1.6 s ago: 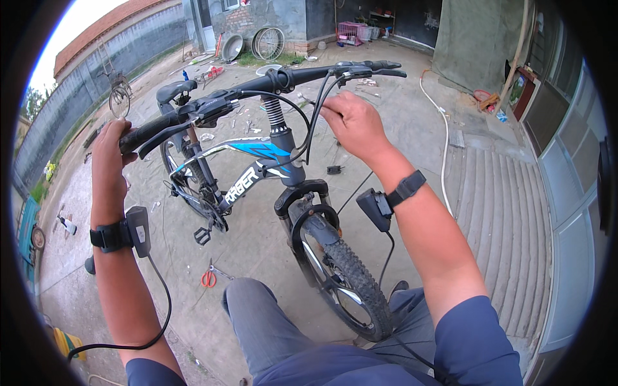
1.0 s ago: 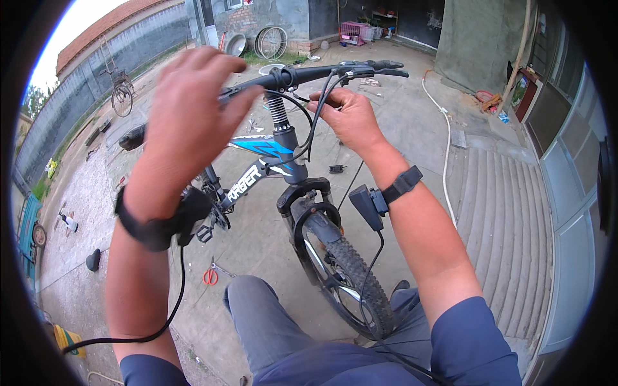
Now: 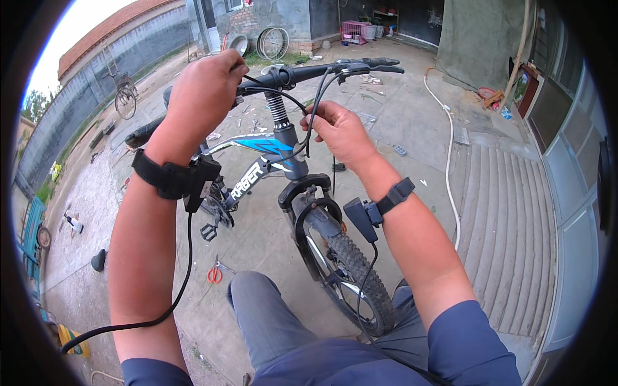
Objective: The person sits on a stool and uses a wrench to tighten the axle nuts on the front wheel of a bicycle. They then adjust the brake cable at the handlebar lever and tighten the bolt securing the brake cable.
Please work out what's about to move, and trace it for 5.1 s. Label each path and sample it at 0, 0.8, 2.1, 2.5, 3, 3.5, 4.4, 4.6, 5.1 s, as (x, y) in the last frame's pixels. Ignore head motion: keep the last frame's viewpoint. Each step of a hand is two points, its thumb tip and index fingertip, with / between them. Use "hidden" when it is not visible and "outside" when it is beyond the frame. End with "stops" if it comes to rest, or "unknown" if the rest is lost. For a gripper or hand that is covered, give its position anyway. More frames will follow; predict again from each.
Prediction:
black brake cable: (285, 96) (281, 96) (293, 102) (301, 103) (293, 98) (306, 108) (306, 110) (302, 111) (270, 104)
left hand: (243, 67)/(237, 69) (233, 67)/(233, 67) (244, 89)/(239, 82) (255, 68)/(251, 63) (253, 82)/(254, 75) (240, 140)/(237, 132) (265, 95)/(273, 94) (264, 99)/(272, 98) (272, 115)/(271, 107)
right hand: (308, 117)/(304, 113) (302, 105)/(313, 120) (305, 120)/(323, 116) (328, 113)/(321, 106) (305, 106)/(302, 97) (321, 114)/(319, 108) (347, 110)/(340, 95) (335, 100)/(327, 83) (254, 94)/(253, 88)

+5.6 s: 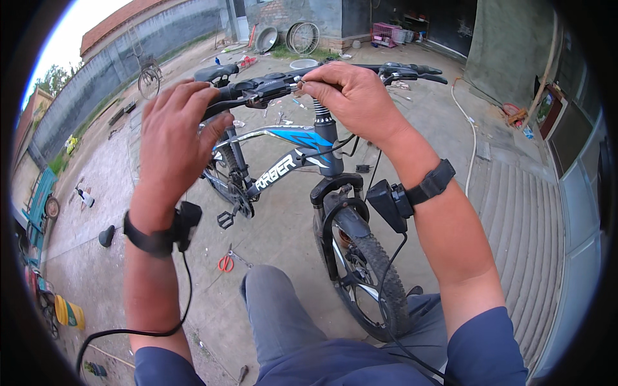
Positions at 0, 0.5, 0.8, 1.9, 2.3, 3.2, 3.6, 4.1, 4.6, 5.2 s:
black brake cable: (323, 86) (326, 88) (327, 87) (320, 83) (319, 81) (323, 70) (320, 77) (317, 98) (311, 110) (309, 108)
gray and blue mountain bike: (309, 147) (307, 147) (307, 147) (307, 146) (307, 146) (307, 146) (305, 146) (305, 146) (297, 146) (295, 144)
left hand: (223, 114)/(211, 90) (203, 110)/(201, 92) (202, 108)/(200, 92) (202, 108)/(199, 91) (202, 107)/(200, 90) (202, 107)/(199, 89) (201, 110)/(199, 90) (203, 112)/(200, 90) (206, 111)/(213, 95) (245, 111)/(241, 103)
right hand: (306, 88)/(303, 82) (307, 93)/(304, 85) (308, 92)/(307, 85) (299, 94)/(297, 81) (294, 99)/(293, 83) (304, 97)/(307, 83) (322, 84)/(310, 83) (298, 102)/(292, 94) (297, 113)/(291, 103) (300, 112)/(293, 103)

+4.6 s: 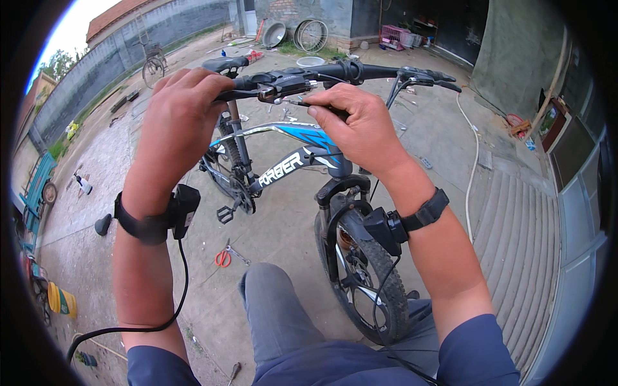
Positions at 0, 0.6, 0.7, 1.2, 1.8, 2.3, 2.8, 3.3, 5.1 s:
black brake cable: (328, 109) (326, 107) (326, 107) (325, 107) (322, 110) (317, 123) (315, 124) (301, 137) (288, 133)
black brake lever: (237, 95) (242, 97) (243, 98) (248, 100) (250, 108) stops
gray and blue mountain bike: (317, 145) (316, 144) (316, 143) (315, 145) (315, 145) (310, 145) (306, 145) (291, 155) (277, 166)
left hand: (218, 102)/(227, 85) (260, 105)/(258, 95) (257, 107)/(255, 97) (242, 108)/(241, 100) (258, 124)/(247, 108) (262, 123)/(245, 108) (262, 127)/(246, 108) (266, 128)/(247, 107) (261, 130)/(249, 108)
right hand: (314, 111)/(308, 100) (317, 110)/(310, 99) (317, 111)/(310, 101) (318, 109)/(311, 98) (316, 114)/(310, 103) (319, 126)/(314, 117) (317, 128)/(316, 123) (296, 143)/(298, 134) (282, 131)/(281, 125)

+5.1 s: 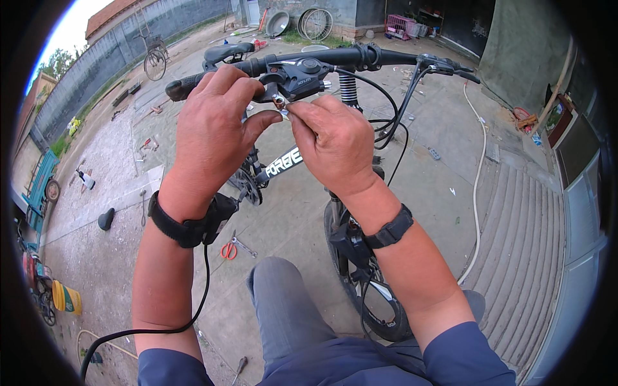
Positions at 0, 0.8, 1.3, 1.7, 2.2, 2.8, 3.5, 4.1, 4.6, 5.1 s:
black brake cable: (301, 121) (302, 120) (302, 117) (300, 119) (301, 117) (300, 118) (304, 120) (306, 125) (312, 130) (308, 135)
left hand: (272, 117)/(258, 92) (272, 114)/(257, 93) (273, 111)/(257, 96) (272, 111)/(259, 97) (273, 110)/(260, 98) (272, 113)/(259, 98) (272, 108)/(259, 98) (268, 112)/(258, 97) (264, 109)/(257, 96) (249, 109)/(248, 93)
right hand: (295, 118)/(294, 112) (298, 119)/(297, 112) (300, 117)/(299, 110) (296, 118)/(298, 113) (294, 118)/(297, 116) (298, 118)/(299, 113) (298, 122)/(298, 113) (298, 123)/(302, 119) (305, 131)/(308, 126) (298, 137)/(300, 133)

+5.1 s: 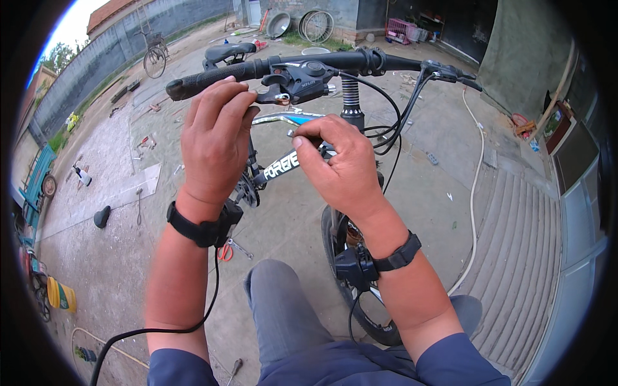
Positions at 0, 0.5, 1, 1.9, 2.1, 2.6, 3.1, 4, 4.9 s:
black brake cable: (311, 139) (332, 136) (331, 133) (304, 125) (304, 126) (302, 127) (301, 124) (312, 134) (309, 144)
black brake lever: (262, 97) (237, 94) (237, 92) (232, 89) (231, 89) (232, 90) (238, 95) (246, 99) (247, 102)
left hand: (251, 110)/(251, 94) (251, 98)/(264, 104) (272, 88)/(277, 98) (269, 92)/(269, 103) (268, 91)/(267, 105) (272, 95)/(269, 104) (278, 101)/(280, 106) (286, 122)/(288, 116) (288, 113)/(287, 115)
right hand: (301, 141)/(302, 137) (318, 139)/(320, 133) (317, 136)/(318, 130) (291, 128)/(294, 119) (291, 126)/(294, 121) (293, 128)/(298, 125) (294, 127)/(300, 123) (310, 91)/(284, 75) (308, 101)/(292, 93)

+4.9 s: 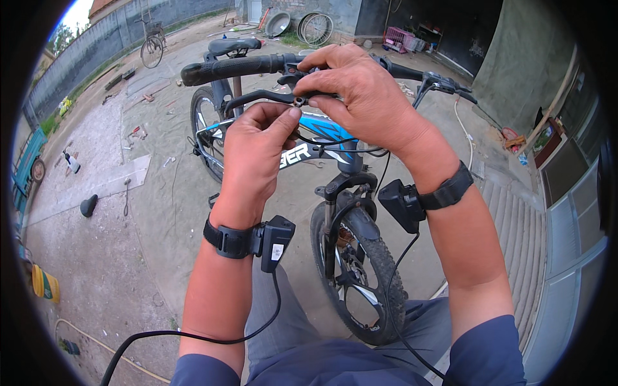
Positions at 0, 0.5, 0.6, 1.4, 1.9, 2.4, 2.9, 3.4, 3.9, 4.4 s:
black brake cable: (314, 141) (314, 136) (315, 136) (313, 136) (314, 134) (317, 135) (321, 130) (305, 102) stops
black brake lever: (259, 95) (259, 95) (259, 95) (259, 95) (260, 94) (259, 94) (259, 93) (259, 79) stops
left hand: (297, 109)/(294, 111) (290, 118)/(290, 109) (288, 118)/(289, 108) (292, 119)/(289, 108) (292, 119)/(289, 108) (295, 120)/(290, 109) (301, 118)/(296, 106) (307, 106)/(303, 94) (307, 106)/(306, 95) (309, 106)/(300, 96)
right hand: (317, 99)/(304, 90) (317, 100)/(303, 89) (317, 100)/(303, 89) (318, 101)/(304, 90) (318, 99)/(304, 89) (318, 99)/(306, 91) (321, 96)/(308, 87) (327, 88)/(310, 73) (326, 91)/(309, 73) (315, 93)/(309, 76)

